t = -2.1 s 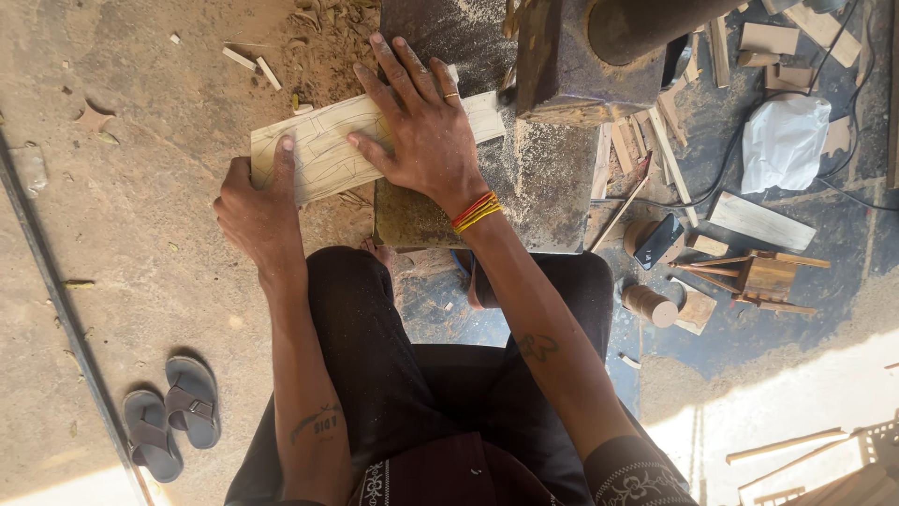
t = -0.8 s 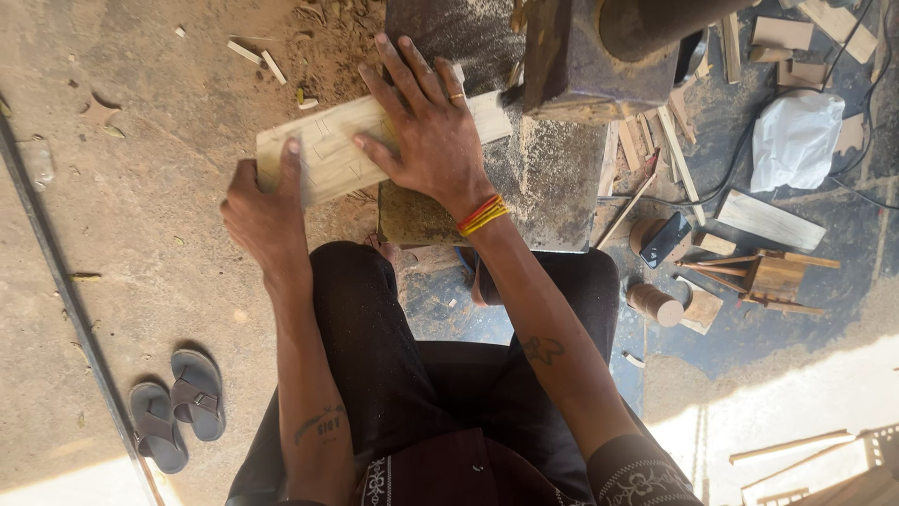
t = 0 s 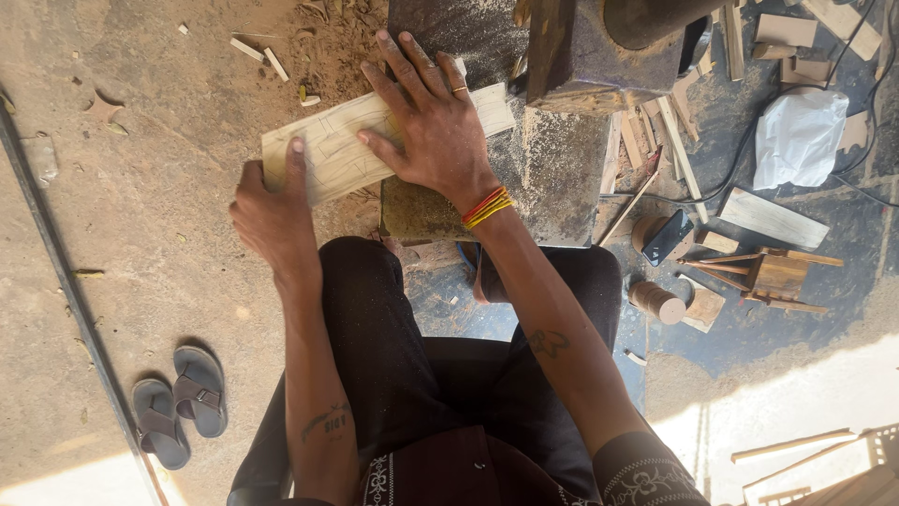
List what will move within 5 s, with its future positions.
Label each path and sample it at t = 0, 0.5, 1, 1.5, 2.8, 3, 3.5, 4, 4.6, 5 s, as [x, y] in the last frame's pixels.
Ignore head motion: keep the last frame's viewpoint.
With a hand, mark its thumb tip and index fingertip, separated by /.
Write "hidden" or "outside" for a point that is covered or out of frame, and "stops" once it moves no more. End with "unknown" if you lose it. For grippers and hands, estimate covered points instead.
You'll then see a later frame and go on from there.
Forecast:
pale notched wooden board: [382, 134] [378, 120] [377, 117] [374, 114] [373, 110] stops
left hand: [294, 142]/[285, 176] [289, 124]/[276, 162] [291, 117]/[273, 153] [289, 115]/[270, 148] [287, 110]/[270, 146] [286, 112]/[271, 147] [286, 110]/[272, 145] stops
right hand: [360, 134]/[371, 65] [355, 118]/[372, 52] [355, 113]/[372, 49] [355, 110]/[373, 47] [352, 108]/[368, 38] [352, 107]/[370, 36] [352, 106]/[367, 34] [355, 102]/[379, 46] stops

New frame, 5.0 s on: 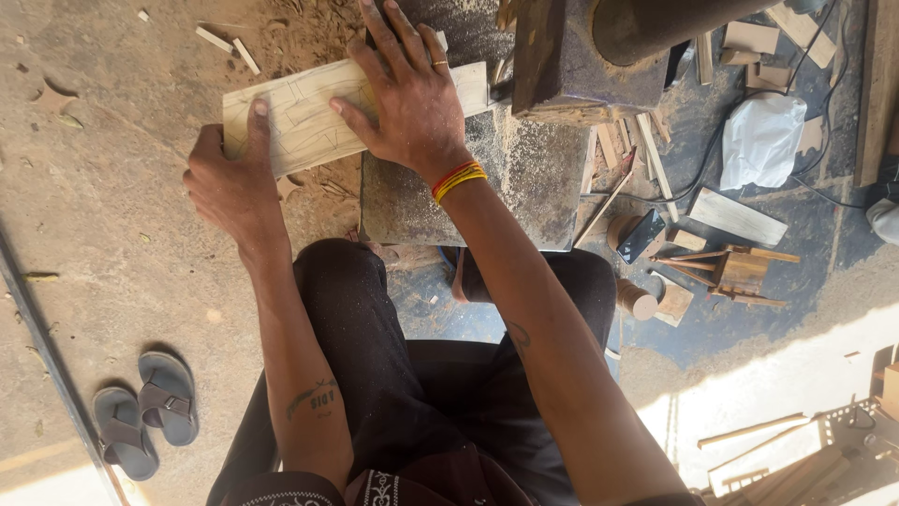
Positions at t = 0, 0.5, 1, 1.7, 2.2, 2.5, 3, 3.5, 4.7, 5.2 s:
pale notched wooden board: [351, 104] [351, 103] [349, 98] [339, 102] [327, 142] [351, 206] [426, 205] [441, 230] [404, 181] [371, 145]
left hand: [261, 104]/[250, 144] [262, 106]/[253, 145] [259, 107]/[248, 138] [251, 121]/[239, 157] [243, 196]/[242, 210] [306, 281]/[301, 275] [424, 287]/[426, 283] [432, 286]/[420, 261] [430, 214]/[415, 182] [448, 164]/[433, 122]
right hand: [335, 99]/[355, 45] [336, 99]/[355, 48] [354, 98]/[356, 49] [481, 100]/[512, 56] [496, 70]/[505, 67] [536, 48]/outside [506, 181]/[526, 150] [473, 170]/[510, 125] [473, 190]/[496, 170] [479, 180]/[481, 148]

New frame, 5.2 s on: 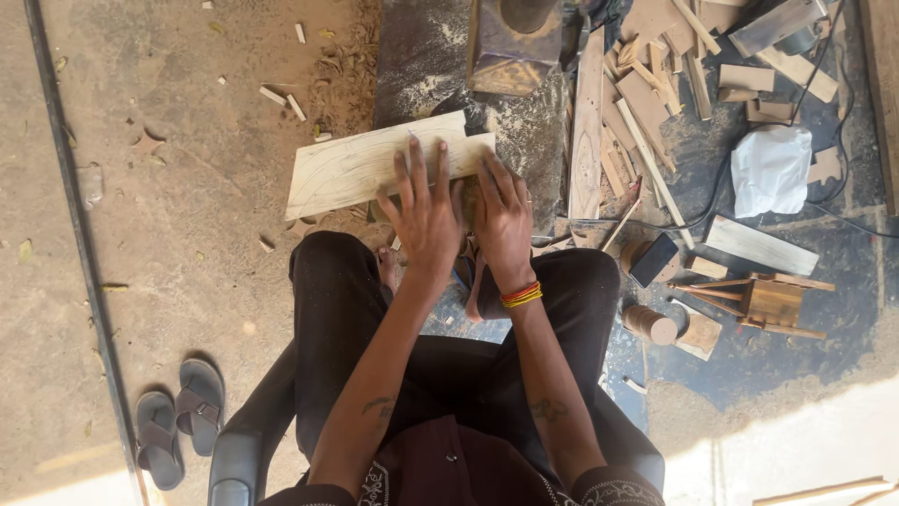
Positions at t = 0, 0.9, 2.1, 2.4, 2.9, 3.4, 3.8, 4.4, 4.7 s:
pale notched wooden board: [389, 164] [386, 116] [388, 53] [388, 64] [408, 54] [417, 50] [423, 52] [440, 46] [445, 48]
left hand: [457, 184]/[442, 146] [454, 138]/[454, 96] [451, 90]/[460, 46] [452, 100]/[457, 58] [456, 97]/[467, 55] [453, 99]/[456, 59] [452, 97]/[460, 59] [462, 88]/[469, 70] [465, 88]/[462, 77]
right hand: [482, 193]/[481, 164] [485, 174]/[482, 145] [444, 185]/[458, 149] [458, 184]/[463, 154] [440, 185]/[453, 147] [447, 181]/[454, 151] [453, 184]/[459, 170] [444, 184]/[451, 173] [441, 186]/[451, 176]

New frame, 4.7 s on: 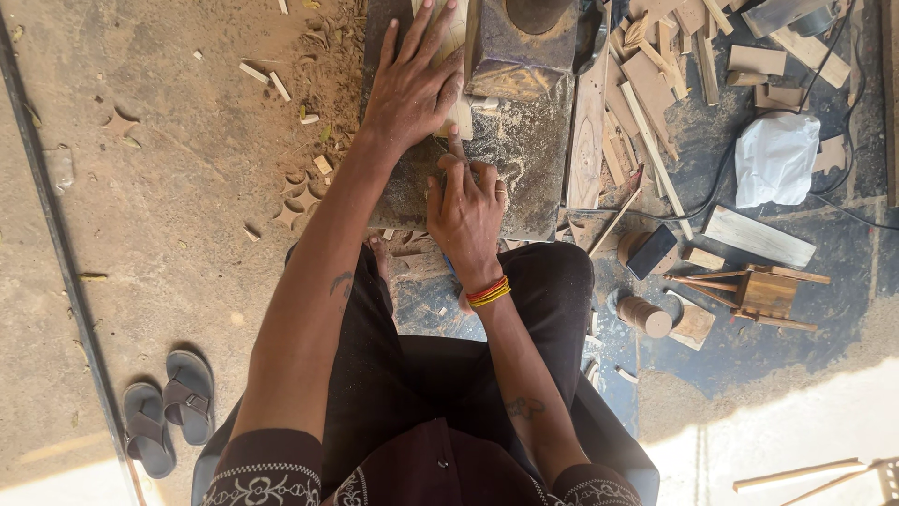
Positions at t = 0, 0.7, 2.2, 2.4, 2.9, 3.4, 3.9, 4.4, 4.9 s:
pale notched wooden board: [440, 27] [444, 32] [446, 42] stops
left hand: [461, 71]/[458, 58] [462, 67]/[464, 54] [466, 73]/[474, 44] [465, 73]/[475, 40] [468, 72]/[471, 43] [468, 67]/[470, 44] [468, 65]/[467, 43] [468, 64]/[472, 33] [468, 58]/[470, 29]
right hand: [435, 179]/[445, 168] [424, 178]/[441, 167] [420, 180]/[444, 162] [416, 181]/[443, 162] [415, 182]/[444, 159] [414, 180]/[445, 163] [413, 176]/[446, 155] [413, 174]/[446, 157] [412, 173]/[448, 147]

